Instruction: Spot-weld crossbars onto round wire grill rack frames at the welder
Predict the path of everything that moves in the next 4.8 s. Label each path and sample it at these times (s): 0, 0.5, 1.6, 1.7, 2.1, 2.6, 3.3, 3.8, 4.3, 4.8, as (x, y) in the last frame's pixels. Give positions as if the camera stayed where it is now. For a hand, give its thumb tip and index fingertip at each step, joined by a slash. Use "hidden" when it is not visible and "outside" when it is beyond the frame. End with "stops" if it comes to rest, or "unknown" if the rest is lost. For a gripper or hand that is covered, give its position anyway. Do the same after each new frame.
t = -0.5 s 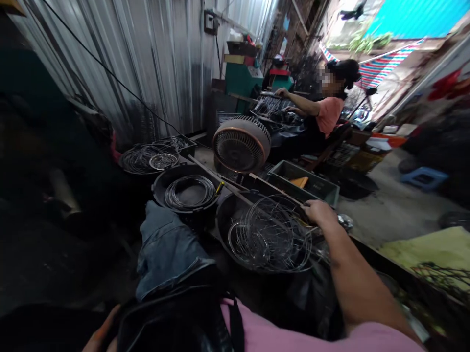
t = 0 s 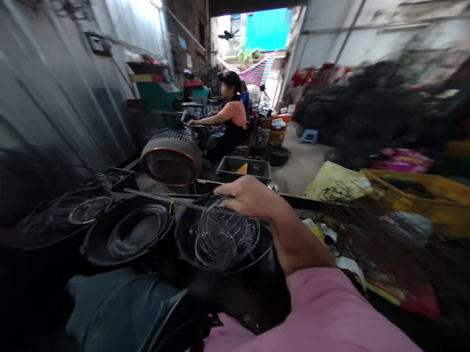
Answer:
round wire grill rack: (224, 231) outside hidden hidden outside outside outside outside outside outside
right hand: (221, 202)/(211, 197) (10, 335)/(36, 327) outside outside outside outside outside outside outside outside

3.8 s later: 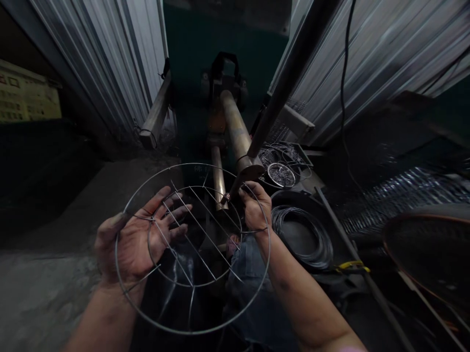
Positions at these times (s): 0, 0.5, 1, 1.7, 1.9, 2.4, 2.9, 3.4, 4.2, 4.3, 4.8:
round wire grill rack: (194, 242) (196, 237) (207, 243) (195, 241) (195, 238) (195, 235) (193, 231) (220, 249) (191, 244) stops
left hand: (132, 213)/(170, 189) (127, 204)/(169, 186) (174, 230)/(200, 196) (162, 233)/(181, 202) (163, 231)/(181, 201) (165, 233)/(181, 200) (173, 208)/(207, 207) (215, 247)/(245, 236) (210, 252)/(214, 216) (212, 251)/(214, 216) (215, 248)/(215, 215)
right hand: (238, 190)/(241, 189) (244, 197)/(246, 189) (261, 215)/(261, 214) (239, 197)/(241, 197) (238, 195)/(240, 194) (235, 191)/(236, 188) (264, 227)/(263, 222) (262, 206)/(264, 202) (253, 216)/(253, 204) (246, 208)/(246, 200) (241, 197)/(242, 196)

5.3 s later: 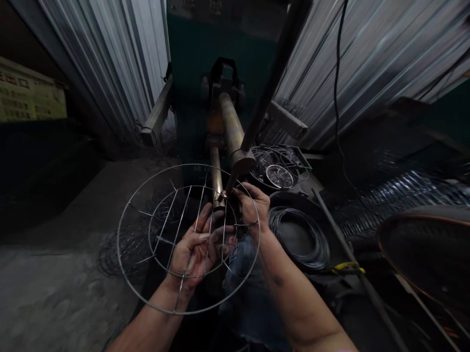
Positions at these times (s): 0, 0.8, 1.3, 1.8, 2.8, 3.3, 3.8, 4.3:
round wire grill rack: (189, 235) (191, 235) (184, 229) (186, 220) (181, 230) (182, 222) (184, 223) (186, 222)
left hand: (209, 234)/(211, 205) (218, 231)/(222, 205) (217, 221)/(209, 195) (217, 212)/(209, 188) (212, 199)/(200, 181) (211, 193)/(200, 177) stops
right hand: (233, 188)/(235, 188) (250, 219)/(250, 212) (237, 193)/(236, 193) (234, 186)/(235, 187) (236, 195)/(235, 197) (233, 190)/(233, 192) (234, 189)/(233, 189) (237, 200)/(239, 191)

